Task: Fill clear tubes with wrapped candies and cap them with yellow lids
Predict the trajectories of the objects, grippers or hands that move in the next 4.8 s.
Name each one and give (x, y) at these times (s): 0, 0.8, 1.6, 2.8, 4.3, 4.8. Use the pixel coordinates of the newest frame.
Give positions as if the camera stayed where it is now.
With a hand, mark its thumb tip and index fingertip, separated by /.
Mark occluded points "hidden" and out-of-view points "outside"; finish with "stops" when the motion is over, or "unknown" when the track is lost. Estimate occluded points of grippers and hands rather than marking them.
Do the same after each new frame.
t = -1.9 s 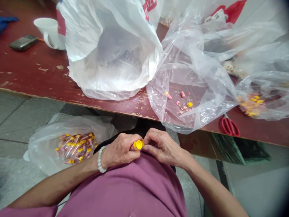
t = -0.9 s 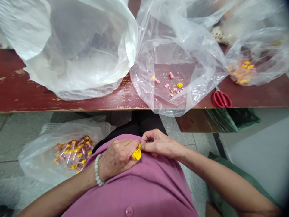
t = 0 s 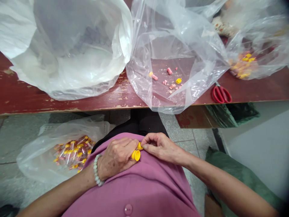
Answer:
red-handled scissors: (220, 92) (220, 92) (220, 92) (220, 92) (231, 123) (150, 151)
clear candy tube with yellow lid: (135, 156) (130, 154) (126, 149) (124, 147) (109, 131) (105, 125)
clear candy tube with yellow lid: (139, 146) (135, 146) (134, 145) (133, 145) (121, 131) (116, 123)
left hand: (140, 152)/(140, 150) (134, 150)/(138, 148) (128, 148)/(136, 144) (129, 148)/(137, 144) (123, 136)/(125, 127) (122, 127)/(121, 120)
right hand: (145, 147)/(143, 148) (137, 146)/(138, 148) (136, 146)/(136, 148) (142, 147)/(138, 150) (252, 119)/(206, 104) (156, 151)/(138, 161)

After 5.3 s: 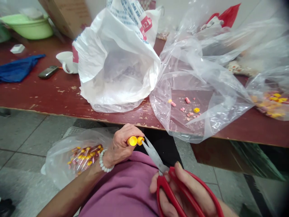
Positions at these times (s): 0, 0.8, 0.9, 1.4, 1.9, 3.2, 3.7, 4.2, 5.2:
red-handled scissors: (168, 178) (161, 171) (162, 170) (170, 155) (167, 163) (163, 158) (204, 141) (242, 126) (242, 126)
clear candy tube with yellow lid: (132, 141) (135, 137) (136, 138) (135, 129) (136, 132) (138, 133) (134, 125) (139, 126) (138, 140)
clear candy tube with yellow lid: (140, 140) (142, 133) (143, 133) (144, 126) (144, 129) (147, 129) (141, 121) (147, 126) (147, 136)
left hand: (141, 139)/(145, 139) (142, 133)/(144, 129) (142, 133)/(144, 128) (148, 129)/(144, 126) (146, 129)/(147, 125) (151, 130)/(148, 127) (147, 122)/(147, 117) (151, 126)/(152, 123) (149, 141)/(150, 132)
right hand: (175, 159)/(153, 193) (167, 162)/(149, 171) (166, 164)/(149, 172) (172, 149)/(156, 149) (174, 153)/(153, 166) (165, 151)/(151, 153) unknown

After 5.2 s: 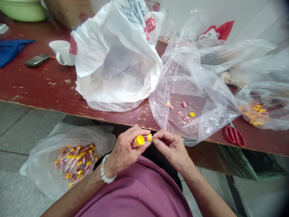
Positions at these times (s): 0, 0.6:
right hand: (153, 139)/(152, 142) (153, 146)/(149, 136)

